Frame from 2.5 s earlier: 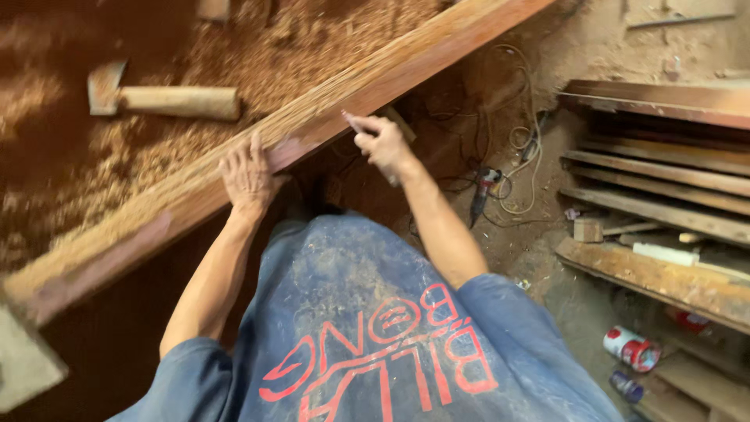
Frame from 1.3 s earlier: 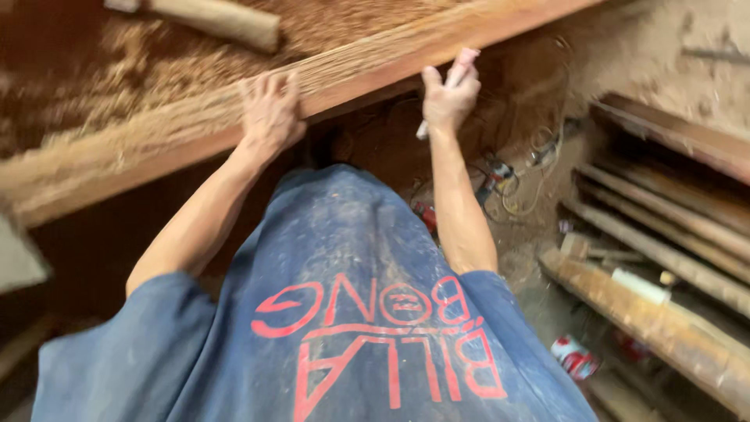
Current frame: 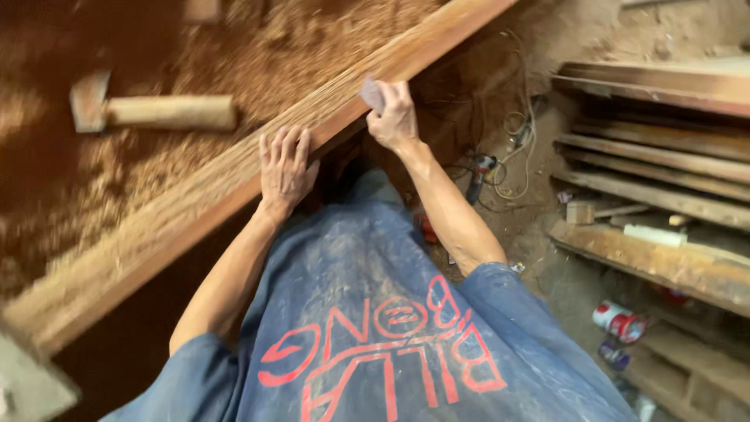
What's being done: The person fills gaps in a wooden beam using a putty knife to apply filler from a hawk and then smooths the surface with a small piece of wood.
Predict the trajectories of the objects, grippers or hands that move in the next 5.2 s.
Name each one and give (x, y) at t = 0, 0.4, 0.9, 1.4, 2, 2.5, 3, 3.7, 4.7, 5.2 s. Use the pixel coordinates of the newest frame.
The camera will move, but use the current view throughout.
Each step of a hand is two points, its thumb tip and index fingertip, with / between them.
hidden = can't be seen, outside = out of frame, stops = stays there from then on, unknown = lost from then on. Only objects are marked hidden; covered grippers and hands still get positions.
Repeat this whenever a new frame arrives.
metal putty knife: (376, 103) (418, 94) (426, 80) (448, 76) (477, 86) (463, 106) (492, 107) hidden (482, 78) (500, 110)
long planed wooden beam: (322, 129) (364, 117) (412, 101) (417, 92) (439, 100) (406, 120) (421, 116) (438, 102) (480, 34) (498, 28)
left hand: (316, 166)/(304, 131) (327, 161)/(313, 130) (317, 155)/(307, 137) (338, 164)/(310, 130) (361, 139)/(344, 142) (353, 139)/(339, 147) (357, 140)/(346, 145) (349, 141)/(335, 145) (419, 117)/(403, 77) (426, 102)/(404, 73)
right hand: (375, 106)/(376, 81) (419, 100)/(410, 66) (433, 97)/(435, 73) (442, 90)/(453, 54) (473, 95)/(489, 75) (458, 119)/(472, 102) (496, 104)/(495, 92) (589, 57)/(584, 42) (447, 130)/(453, 125) (469, 105)/(474, 106)

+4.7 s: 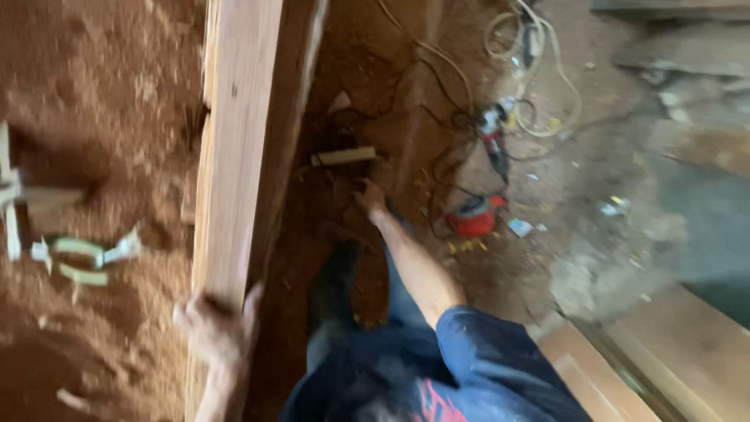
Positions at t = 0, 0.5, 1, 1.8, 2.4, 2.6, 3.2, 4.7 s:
metal putty knife: (336, 110) (396, 97) (385, 138) (319, 191) (326, 215) (256, 302) outside outside
long planed wooden beam: (234, 176) (253, 145) (270, 115) (264, 190) (258, 210) (252, 254) (243, 277) (243, 277)
left hand: (259, 287)/(204, 290) (268, 247)/(224, 252) (255, 255)/(215, 264) (239, 273)/(202, 278) (226, 288)/(187, 288) (186, 375)/(193, 373) outside outside
right hand: (348, 188)/(353, 173) (366, 118)/(374, 109) (379, 155)/(384, 144) (330, 186)/(312, 168) (332, 204)/(323, 191) (258, 288)/(254, 279) outside outside

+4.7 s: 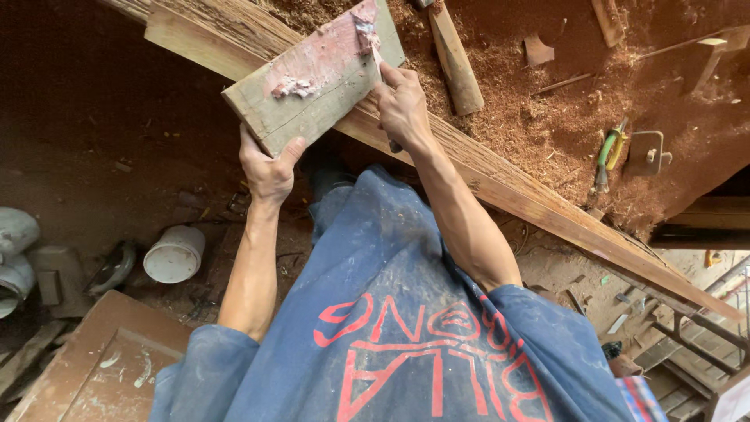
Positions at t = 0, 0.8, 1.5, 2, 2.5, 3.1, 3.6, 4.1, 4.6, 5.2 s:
metal putty knife: (380, 77) (407, 75) (426, 111) (428, 106) (469, 165) (496, 211) (565, 293) (617, 287) (633, 298) (619, 290)
wooden hawk board with pink filler: (316, 77) (342, 72) (361, 74) (439, 70) (457, 109) (495, 94) (498, 36) (532, 97) stops
long planed wooden beam: (480, 185) (480, 185) (480, 185) (480, 185) (480, 185) (480, 185) (480, 185) (521, 211) (525, 221) (529, 225)
left hand: (302, 138)/(268, 107) (308, 141)/(287, 112) (306, 141)/(279, 85) (359, 129)/(348, 55) (379, 149)/(382, 101) (445, 114)/(449, 69) (451, 70)/(432, 35) (547, 198)/(531, 194) (549, 207)/(536, 207) (545, 208)/(532, 208)
right hand: (376, 81)/(378, 61) (405, 68)/(396, 59) (422, 102)/(412, 83) (412, 124)/(418, 110) (475, 157)/(474, 141) (510, 216)/(503, 190) (578, 297)/(575, 287) (610, 287)/(627, 283) (635, 298)/(637, 291) (617, 293)/(621, 287)

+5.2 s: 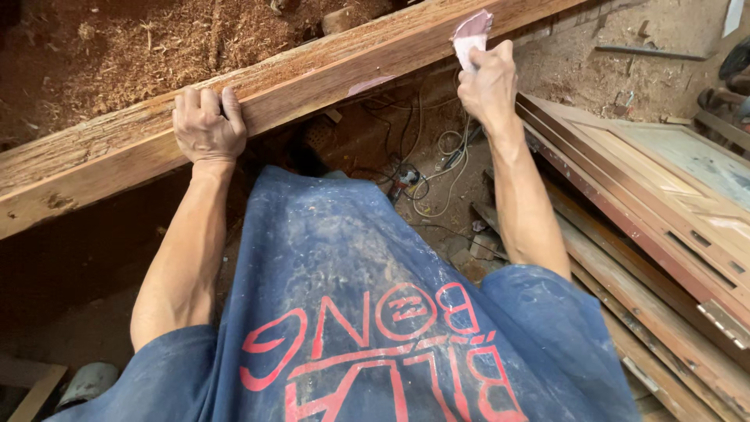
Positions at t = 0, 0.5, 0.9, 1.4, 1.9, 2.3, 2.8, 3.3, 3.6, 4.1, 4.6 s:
metal putty knife: (472, 59) (470, 62) (450, 82) (493, 49) (393, 78) (280, 146) (151, 168) (156, 168) (207, 154) (224, 162) (175, 153)
long planed wooden beam: (352, 77) (345, 83) (344, 79) (340, 80) (336, 68) (254, 83) (231, 106) (206, 132) (209, 136) (211, 142) (211, 142)
left hand: (227, 93)/(217, 109) (224, 101)/(216, 113) (224, 95)/(215, 105) (219, 100)/(210, 115) (247, 82)/(242, 97) (124, 137)/(129, 148) unknown
right hand: (471, 68)/(472, 52) (465, 48)/(459, 46) (451, 77)/(447, 64) (491, 35)/(492, 24) (383, 57)/(381, 65) (265, 141)/(258, 120) (162, 177)/(132, 160) (179, 177)/(140, 170) (214, 173)/(201, 160) (223, 169)/(217, 149) (145, 142)/(146, 122)

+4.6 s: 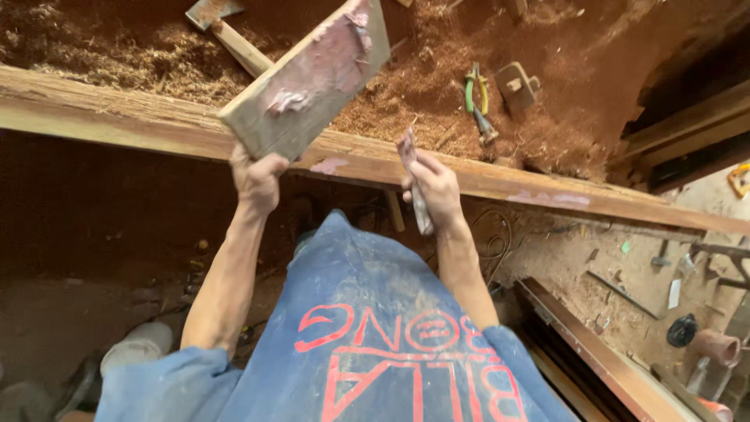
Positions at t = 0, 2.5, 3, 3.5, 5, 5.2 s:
metal putty knife: (414, 178) (355, 161) (355, 168) (352, 184) (309, 201) (324, 187)
wooden hawk board with pink filler: (309, 84) hidden hidden hidden (276, 108) (276, 108)
long planed wooden beam: (469, 183) hidden hidden (445, 185) (377, 177) (378, 179)
right hand: (412, 162)/(405, 151) (371, 168)/(345, 159) (370, 175)/(349, 168) (351, 198)/(348, 184) (304, 199)/(311, 188) (325, 182)/(331, 180)

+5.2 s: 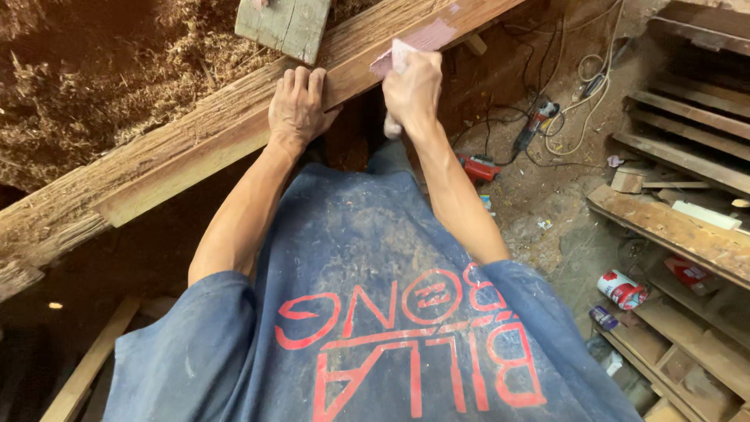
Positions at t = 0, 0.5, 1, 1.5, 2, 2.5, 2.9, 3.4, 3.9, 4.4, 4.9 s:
metal putty knife: (398, 80) (429, 55) (434, 53) (426, 87) (422, 81) (417, 83) (407, 84) (409, 92) (423, 77) (406, 99) (392, 114)
long planed wooden beam: (457, 23) (461, 21) (477, 7) (471, 8) (465, 22) (467, 18) (466, 21) (470, 17) (466, 19) (459, 17) (467, 10)
right hand: (395, 73)/(400, 65) (424, 73)/(422, 57) (437, 43)/(432, 49) (419, 100)/(421, 77) (415, 90)/(426, 69) (408, 94)/(421, 70) (395, 94)/(411, 70) (402, 79)/(409, 65) (410, 86)/(424, 60) (397, 94)/(408, 77) (383, 118)/(390, 96)

